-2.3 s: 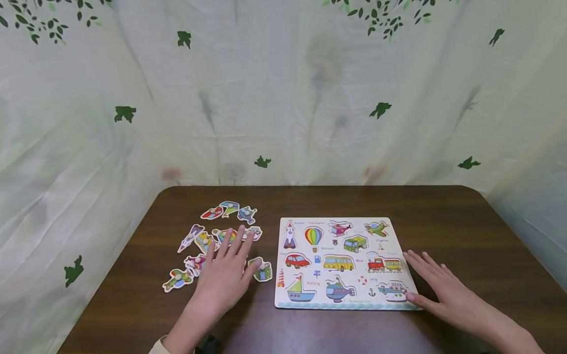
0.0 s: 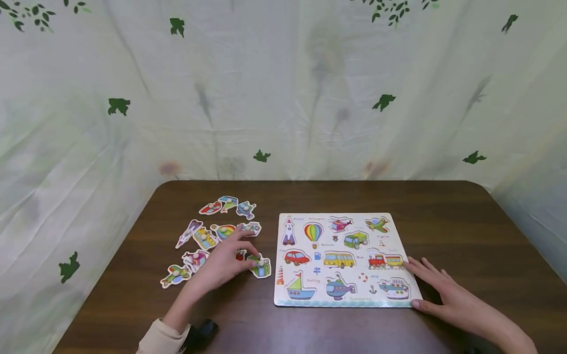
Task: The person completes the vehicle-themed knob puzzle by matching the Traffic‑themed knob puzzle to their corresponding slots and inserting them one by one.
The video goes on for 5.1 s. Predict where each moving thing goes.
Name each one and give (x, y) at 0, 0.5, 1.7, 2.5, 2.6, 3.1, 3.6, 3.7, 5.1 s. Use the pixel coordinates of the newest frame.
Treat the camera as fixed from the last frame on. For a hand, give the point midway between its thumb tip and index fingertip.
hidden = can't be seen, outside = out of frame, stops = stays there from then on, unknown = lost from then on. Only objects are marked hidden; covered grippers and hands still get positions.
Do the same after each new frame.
green truck puzzle piece: (260, 265) (260, 266) (259, 259) (262, 257) (264, 257) (281, 248) (304, 236) (307, 235) (358, 240)
left hand: (249, 261) (253, 264) (250, 261) (251, 259) (253, 258) (271, 250) (293, 238) (295, 238) (349, 241)

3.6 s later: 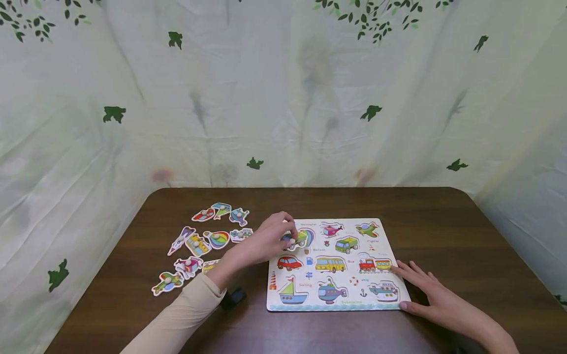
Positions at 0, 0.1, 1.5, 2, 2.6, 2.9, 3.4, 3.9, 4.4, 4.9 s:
green truck puzzle piece: (296, 240) (299, 239) (348, 244) stops
left hand: (285, 243) (288, 242) (340, 245) (341, 247) (339, 247) (338, 244) (334, 246) (323, 250) (306, 253) (287, 257)

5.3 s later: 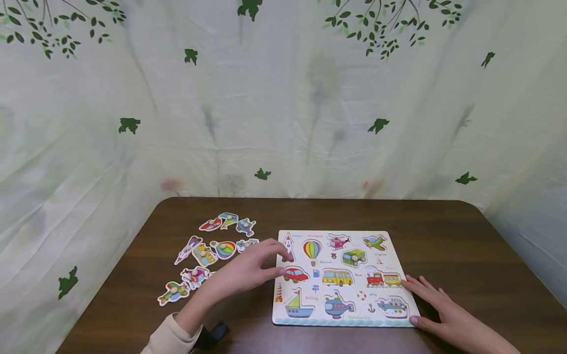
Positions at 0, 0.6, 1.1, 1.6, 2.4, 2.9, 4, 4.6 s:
red and yellow train puzzle piece: (227, 277) (227, 277) (227, 277) (227, 277) (227, 279) (228, 275) (256, 268) (284, 269)
left hand: (279, 267) (254, 268) (231, 268) (216, 279) (218, 278) (221, 276) (246, 269) (273, 270)

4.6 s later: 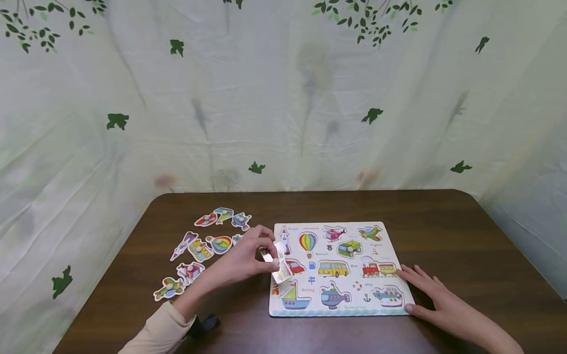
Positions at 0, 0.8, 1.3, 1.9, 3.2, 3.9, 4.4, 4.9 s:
red and yellow train puzzle piece: (278, 264) (322, 265) (337, 266) (361, 265) (380, 269) stops
left hand: (268, 264) (312, 265) (329, 266) (353, 265) (371, 269) (373, 270) (371, 267) (359, 253)

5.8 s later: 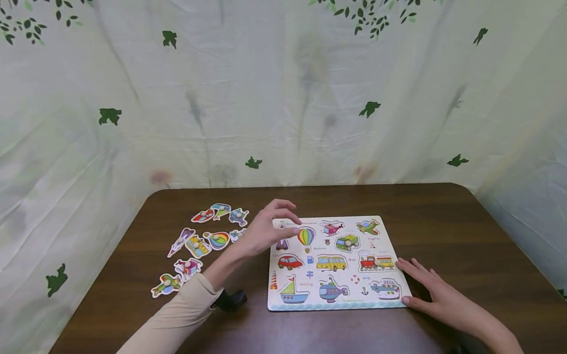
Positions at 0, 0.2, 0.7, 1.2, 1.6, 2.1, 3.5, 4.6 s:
white and blue ship puzzle piece: (237, 235) (237, 235) (237, 235) (237, 235) (242, 238) (244, 236) (282, 246) (329, 263)
left hand: (291, 228) (271, 225) (233, 229) (231, 237) (232, 238) (233, 237) (273, 248) (321, 266)

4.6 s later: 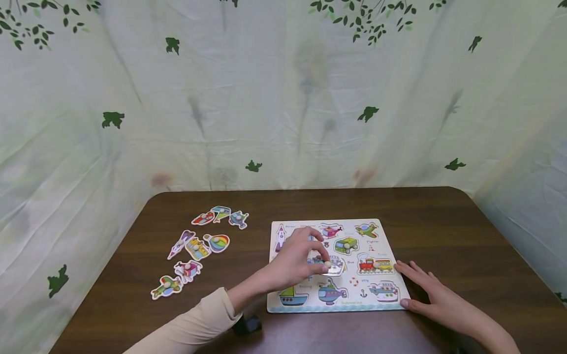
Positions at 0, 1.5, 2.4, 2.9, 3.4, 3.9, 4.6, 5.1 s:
white and blue ship puzzle piece: (328, 265) (379, 287) (385, 293) stops
left hand: (320, 267) (373, 287) (378, 293) (374, 292) (363, 281) (345, 271) (294, 250) (254, 238)

